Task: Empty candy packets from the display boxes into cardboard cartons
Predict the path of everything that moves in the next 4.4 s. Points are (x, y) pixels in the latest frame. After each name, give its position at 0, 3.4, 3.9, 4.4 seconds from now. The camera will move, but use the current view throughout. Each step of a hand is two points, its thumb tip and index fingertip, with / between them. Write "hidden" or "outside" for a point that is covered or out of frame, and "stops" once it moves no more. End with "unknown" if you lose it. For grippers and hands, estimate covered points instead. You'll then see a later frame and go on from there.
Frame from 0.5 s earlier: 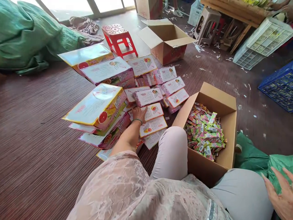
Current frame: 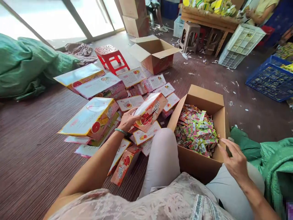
orange-pink fruit candy display box: (150, 111) (200, 110) (199, 116) (182, 98)
right hand: (220, 146)/(220, 140) (214, 116)/(215, 120) (211, 116)/(207, 120) (188, 137)/(186, 130)

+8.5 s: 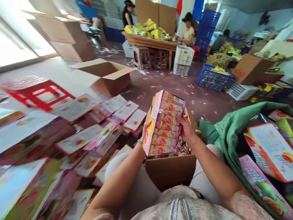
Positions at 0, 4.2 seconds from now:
yellow grapefruit candy display box: (164, 123) outside
left hand: (151, 121)/(158, 118) outside
right hand: (176, 115)/(174, 115) outside

